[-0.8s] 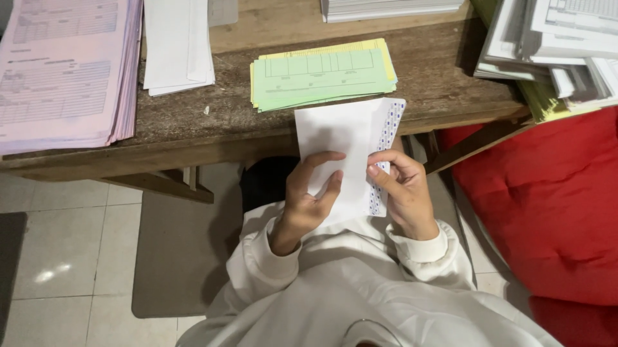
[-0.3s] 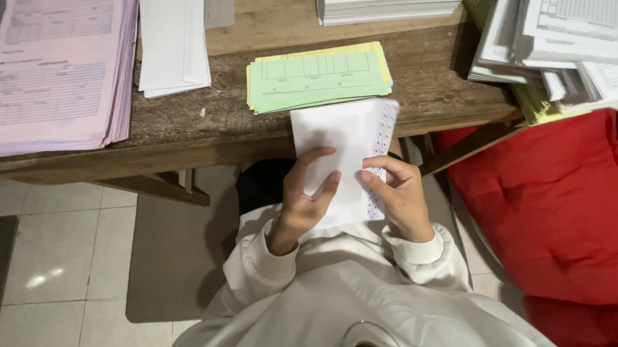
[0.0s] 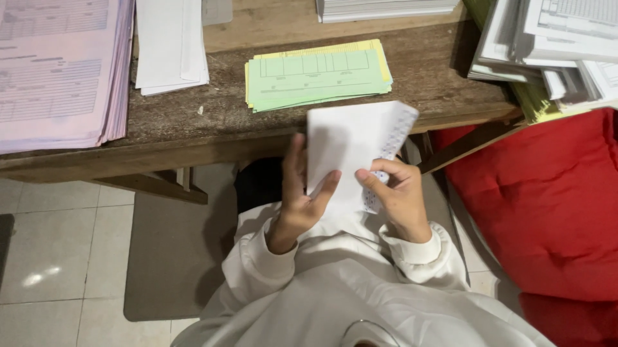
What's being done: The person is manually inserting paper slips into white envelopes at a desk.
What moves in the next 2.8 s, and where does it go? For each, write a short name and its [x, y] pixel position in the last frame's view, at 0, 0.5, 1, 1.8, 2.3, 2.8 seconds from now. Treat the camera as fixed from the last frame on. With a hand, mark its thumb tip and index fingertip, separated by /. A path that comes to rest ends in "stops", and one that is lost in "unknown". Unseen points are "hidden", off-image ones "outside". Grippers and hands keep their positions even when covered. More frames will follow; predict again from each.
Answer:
white envelope with patterned flap: [353, 156] [357, 145] [354, 152] [346, 149] [244, 113] [178, 121]
pale blue-green paper slip: hidden hidden hidden [373, 170] [427, 99] [343, 92]
left hand: [337, 175]/[299, 135] [307, 163]/[313, 167] [307, 162]/[309, 161] [300, 162]/[302, 163] [212, 160]/[214, 154] [169, 172]/[172, 176]
right hand: [355, 177]/[356, 174] [379, 162]/[386, 145] [369, 172]/[382, 162] [382, 157]/[383, 164] [448, 120]/[445, 123] [405, 90]/[381, 86]

